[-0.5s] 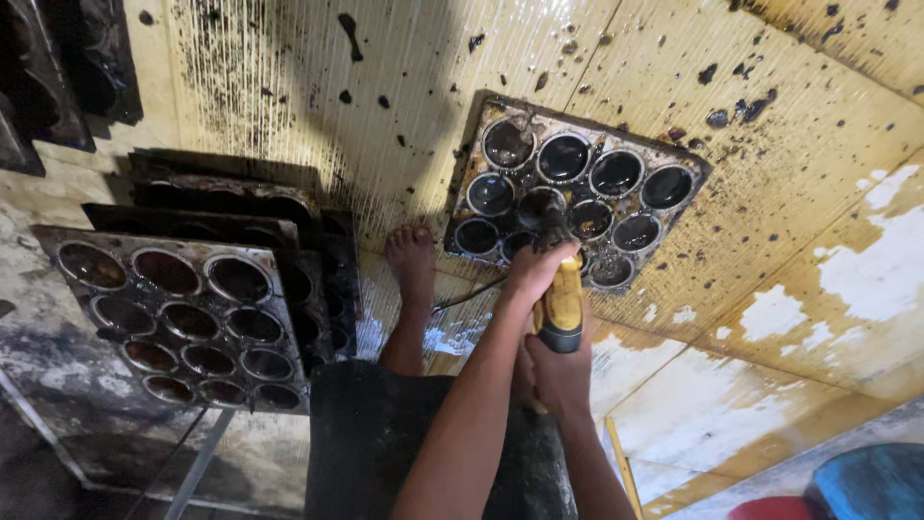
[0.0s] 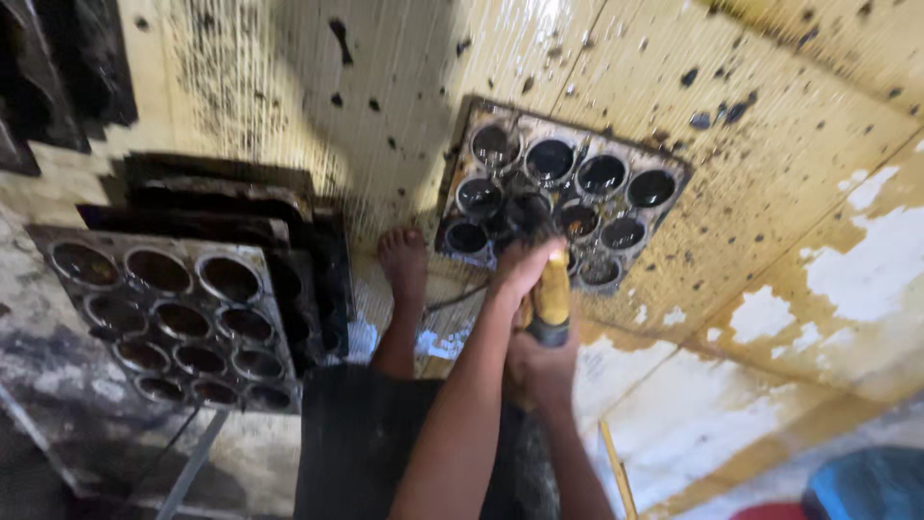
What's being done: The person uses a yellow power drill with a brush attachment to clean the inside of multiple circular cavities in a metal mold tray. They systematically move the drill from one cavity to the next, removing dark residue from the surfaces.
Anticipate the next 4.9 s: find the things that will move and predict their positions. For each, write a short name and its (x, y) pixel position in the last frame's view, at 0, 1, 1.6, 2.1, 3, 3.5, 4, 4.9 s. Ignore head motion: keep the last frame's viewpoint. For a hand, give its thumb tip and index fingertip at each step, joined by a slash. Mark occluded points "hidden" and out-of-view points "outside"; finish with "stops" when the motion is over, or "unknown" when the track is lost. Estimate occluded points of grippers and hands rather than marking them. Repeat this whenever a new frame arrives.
yellow power drill with brush attachment: (549, 292) (600, 298) (602, 300) (608, 325) (648, 326) (666, 296) (670, 289) (675, 304)
left hand: (556, 240)/(545, 253) (612, 247)/(594, 258) (619, 262)/(595, 270) (629, 267)/(601, 282) (661, 274)/(640, 277) (678, 251)/(656, 263) (680, 237)/(655, 250) (680, 245)/(648, 261)
right hand: (523, 329)/(549, 299) (575, 332)/(592, 322) (569, 336)/(571, 330) (590, 362)/(594, 353) (618, 362)/(617, 354) (634, 346)/(647, 336) (642, 329)/(641, 326) (650, 337)/(651, 327)

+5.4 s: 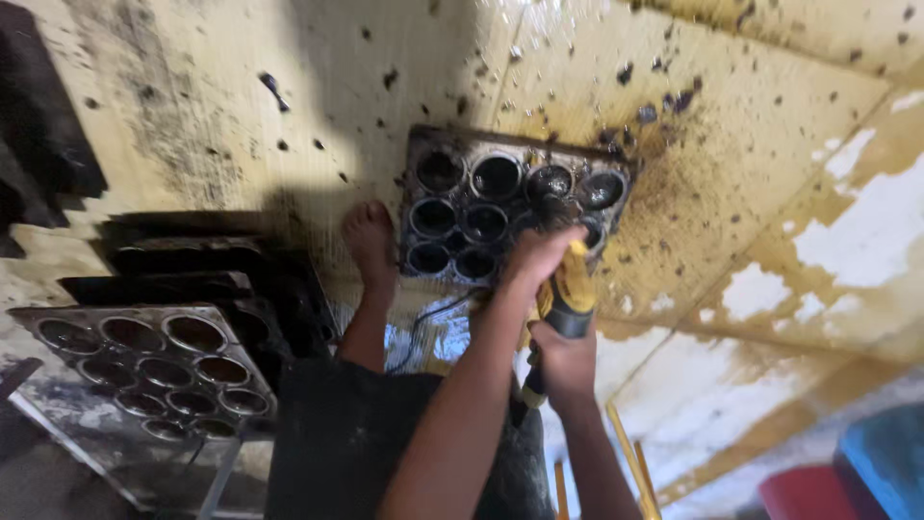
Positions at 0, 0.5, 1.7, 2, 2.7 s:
yellow power drill with brush attachment: (570, 286) (606, 275) (550, 311) (541, 279) (528, 272)
left hand: (584, 231)/(570, 246) (603, 223)/(582, 241) (549, 242)/(549, 254) (529, 218)/(529, 237) (525, 210)/(524, 234)
right hand: (544, 324)/(562, 307) (576, 315)/(576, 321) (514, 356)/(530, 322) (520, 329)/(528, 336) (504, 327)/(522, 307)

